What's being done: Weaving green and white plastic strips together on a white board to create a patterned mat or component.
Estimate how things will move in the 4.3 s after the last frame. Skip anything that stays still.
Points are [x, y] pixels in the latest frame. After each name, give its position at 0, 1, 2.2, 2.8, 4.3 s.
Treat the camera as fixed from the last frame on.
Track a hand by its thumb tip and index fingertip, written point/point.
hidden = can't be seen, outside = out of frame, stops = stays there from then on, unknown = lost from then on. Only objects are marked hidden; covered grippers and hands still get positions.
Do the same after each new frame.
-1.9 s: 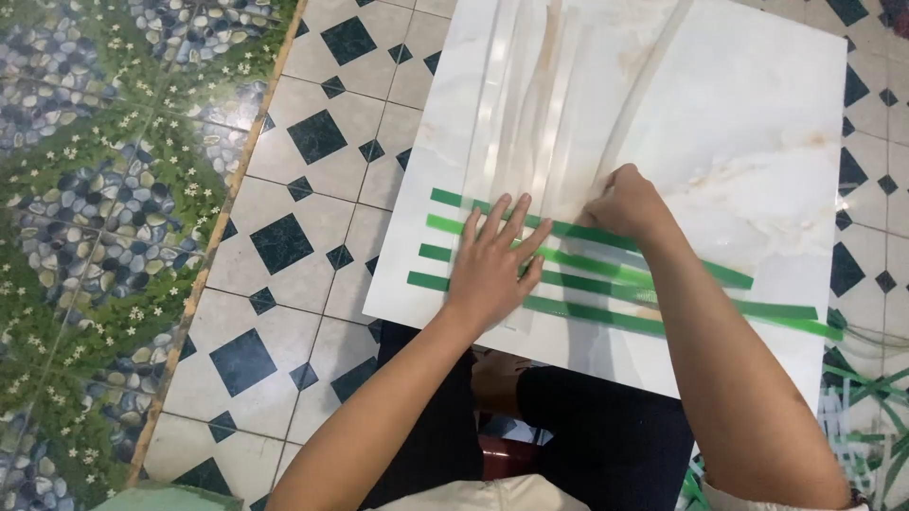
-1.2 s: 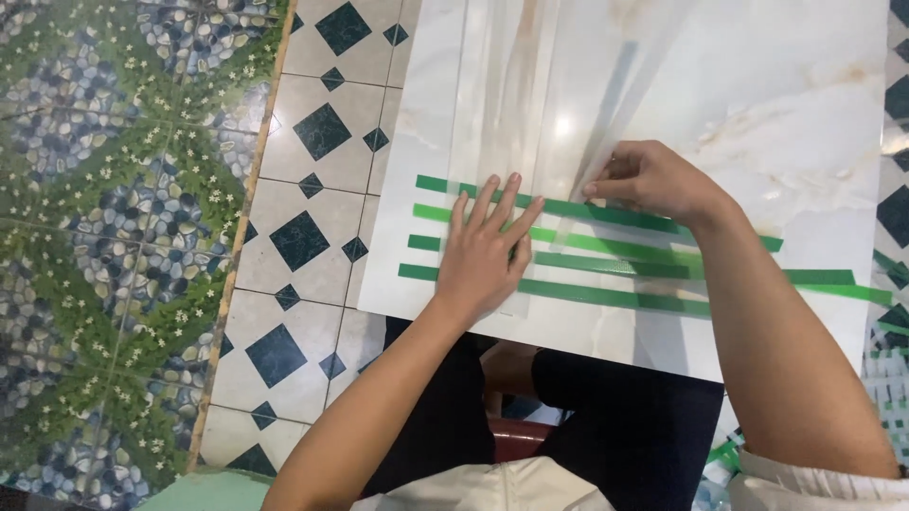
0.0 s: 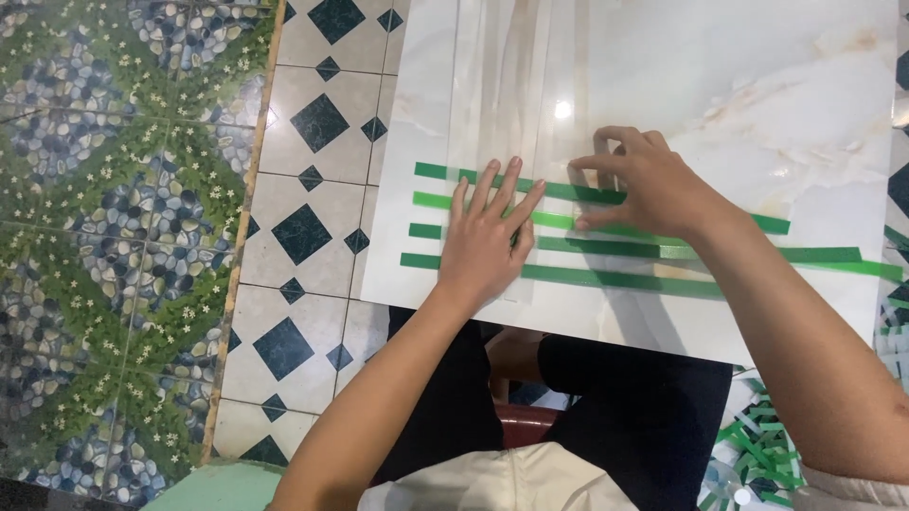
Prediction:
translucent white plastic strip: [582, 142] [611, 136] [592, 145] [576, 142] [560, 134]
left hand: [528, 223]/[547, 184] [558, 247]/[547, 185] [567, 277]/[547, 181] [569, 266]/[546, 182] [462, 263]/[438, 158]
right hand: [582, 230]/[577, 171] [597, 238]/[610, 142] [576, 235]/[593, 139] [545, 311]/[567, 168] [554, 319]/[592, 167]

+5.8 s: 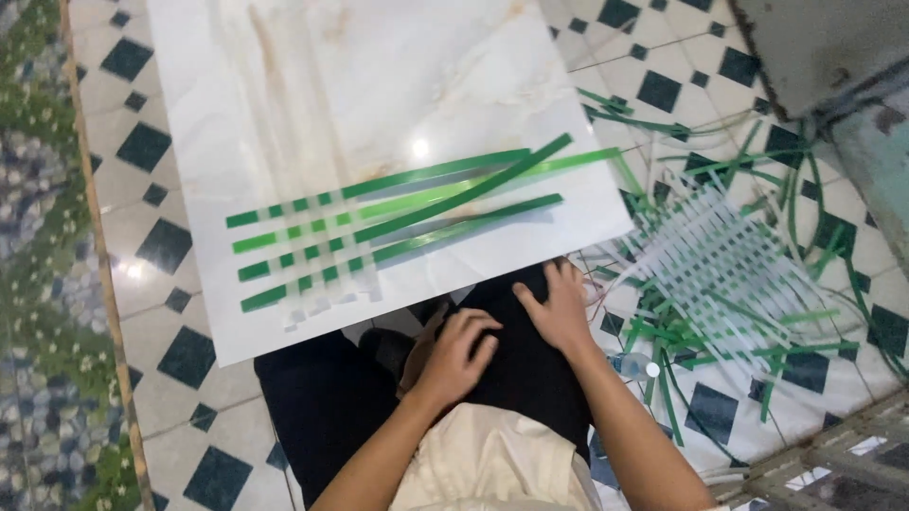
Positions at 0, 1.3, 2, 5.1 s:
loosely woven bunch of white strips: [724, 270] [724, 270] [724, 270] [792, 206]
left hand: [493, 337]/[501, 327] [456, 392]/[445, 374] [530, 233]/[507, 235] unknown
right hand: [519, 287]/[539, 265] [531, 269]/[542, 279] [643, 280]/[632, 297] [802, 248]/[810, 241]

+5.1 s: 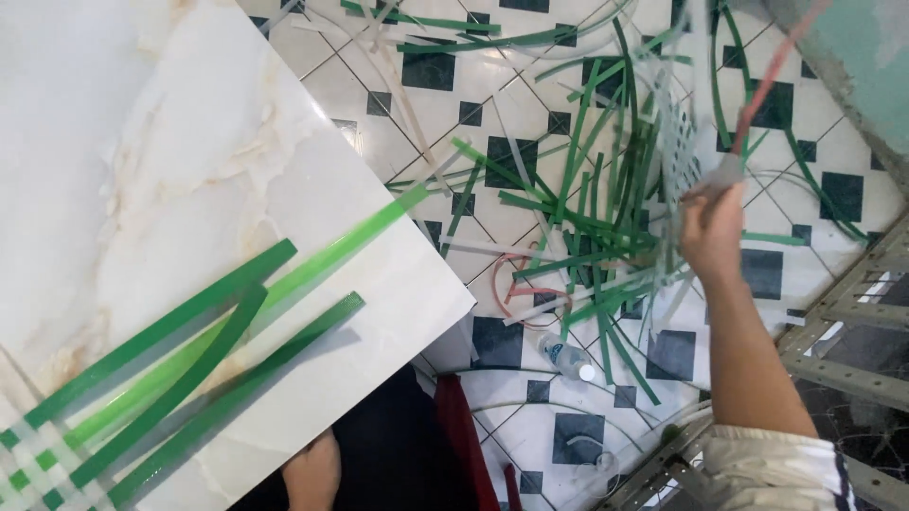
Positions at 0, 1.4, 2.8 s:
loosely woven bunch of white strips: [686, 128] [774, 181] [800, 209]
pink plastic strip: [767, 78] [797, 285] [817, 316]
right hand: [698, 201]/[705, 190] [868, 205]/[883, 184] [809, 290]/[852, 290]

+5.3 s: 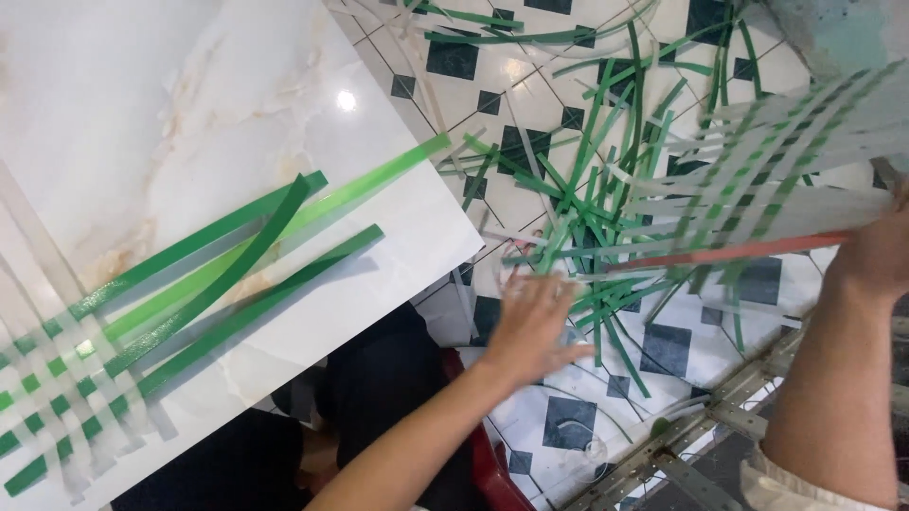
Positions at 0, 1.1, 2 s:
loosely woven bunch of white strips: [774, 177] [677, 240] [658, 267]
pink plastic strip: [739, 251] [669, 351] [666, 391]
left hand: [599, 352]/[583, 282] [653, 329]/[666, 352] [675, 357]/[693, 394]
right hand: [863, 174]/[867, 165] [902, 273]/[874, 305] [904, 294]/[853, 311]

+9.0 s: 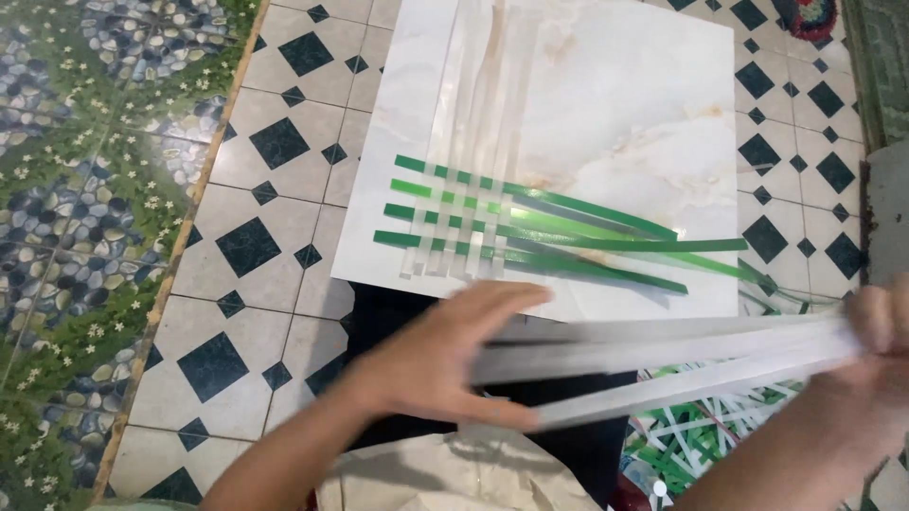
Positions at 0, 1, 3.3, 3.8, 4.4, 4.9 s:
loosely woven bunch of white strips: [675, 362] [664, 265] [566, 43] [599, 88] stops
translucent white plastic strip: hidden hidden hidden [670, 65] [701, 309] [583, 189]
left hand: [529, 423]/[554, 298] [547, 436]/[531, 434] unknown
right hand: outside [560, 352]/[538, 321] [594, 82]/[605, 66] [640, 59]/[654, 56] [715, 247]/[721, 240] [585, 217]/[584, 202]

